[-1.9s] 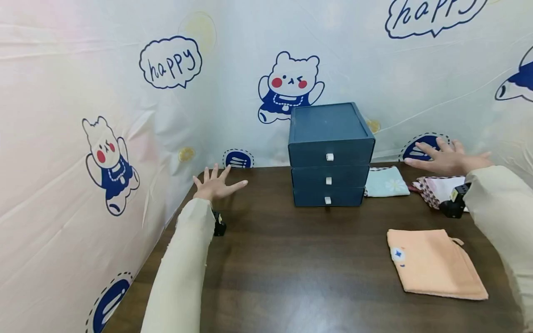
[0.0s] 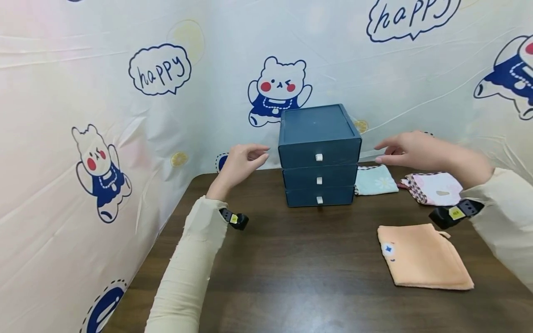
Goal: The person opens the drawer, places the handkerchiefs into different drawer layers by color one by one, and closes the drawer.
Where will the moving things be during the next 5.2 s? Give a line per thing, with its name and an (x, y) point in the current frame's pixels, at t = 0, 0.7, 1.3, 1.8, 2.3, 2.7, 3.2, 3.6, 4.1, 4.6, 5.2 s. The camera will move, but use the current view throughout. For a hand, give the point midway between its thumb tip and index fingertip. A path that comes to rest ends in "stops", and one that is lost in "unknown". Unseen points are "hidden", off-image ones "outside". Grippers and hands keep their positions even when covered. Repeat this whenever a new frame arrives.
dark blue plastic drawer with white tab: (320, 153) (320, 153) (320, 153) (317, 153) (318, 154) (319, 160) (321, 167) (323, 171) (325, 176) stops
left hand: (262, 152) (269, 144) stops
right hand: (367, 156) (333, 165) (318, 166) (311, 166) (317, 168) (320, 175) (321, 185) (321, 194) (321, 204) (327, 215) (331, 218)

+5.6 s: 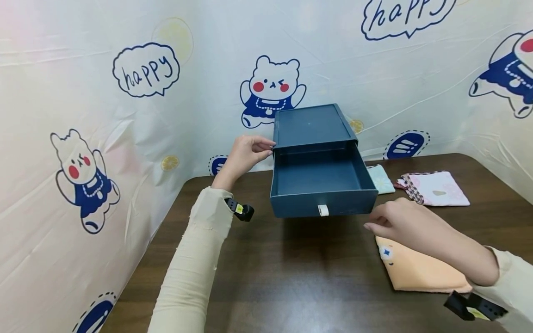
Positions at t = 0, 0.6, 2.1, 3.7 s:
folded peach handkerchief: (418, 266) (418, 266) (418, 266) (426, 257)
right hand: (360, 227) (390, 222) (443, 250) (440, 251)

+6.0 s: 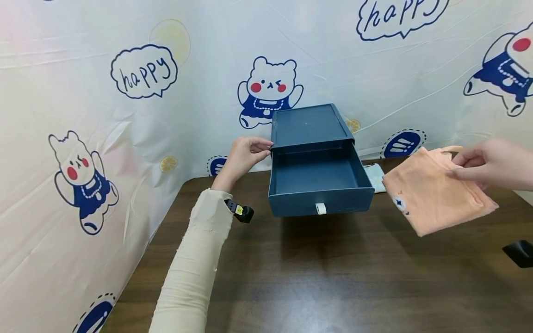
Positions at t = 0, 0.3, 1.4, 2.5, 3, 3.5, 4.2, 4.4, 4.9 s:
folded peach handkerchief: (436, 191) (435, 178) (421, 139) (366, 122) (339, 134) (323, 140) (310, 158) (317, 163) (316, 170)
right hand: (447, 174) (447, 159) (439, 115) (382, 103) (350, 118) (333, 121) (315, 144) (317, 149) (320, 160)

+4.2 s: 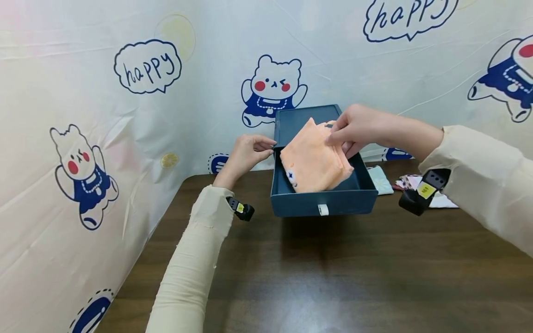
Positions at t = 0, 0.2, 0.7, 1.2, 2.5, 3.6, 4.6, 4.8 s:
folded peach handkerchief: (316, 158) (322, 164) (321, 171) (317, 173) stops
right hand: (320, 145) (322, 150) (324, 160) (327, 165) (337, 152) (331, 197) (319, 221) (317, 219)

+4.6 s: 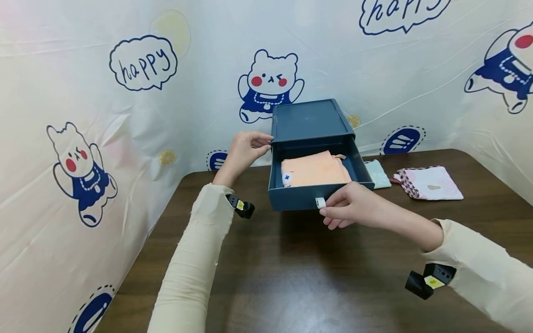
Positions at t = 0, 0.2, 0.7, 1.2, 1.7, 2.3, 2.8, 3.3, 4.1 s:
dark blue plastic drawer with white tab: (320, 190) (320, 190) (317, 185) (316, 170) (314, 161) (312, 151) stops
right hand: (315, 215) (314, 213) (311, 206) (312, 188) (309, 176) (308, 164) (307, 161) (309, 174) (307, 181)

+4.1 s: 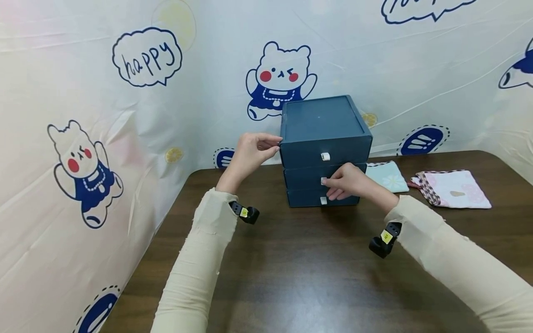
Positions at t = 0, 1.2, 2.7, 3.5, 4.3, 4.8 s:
dark blue plastic drawer with white tab: (320, 178) (326, 188) (330, 205) stops
right hand: (317, 185) (320, 207) (323, 243) (349, 245) (383, 229) (410, 210)

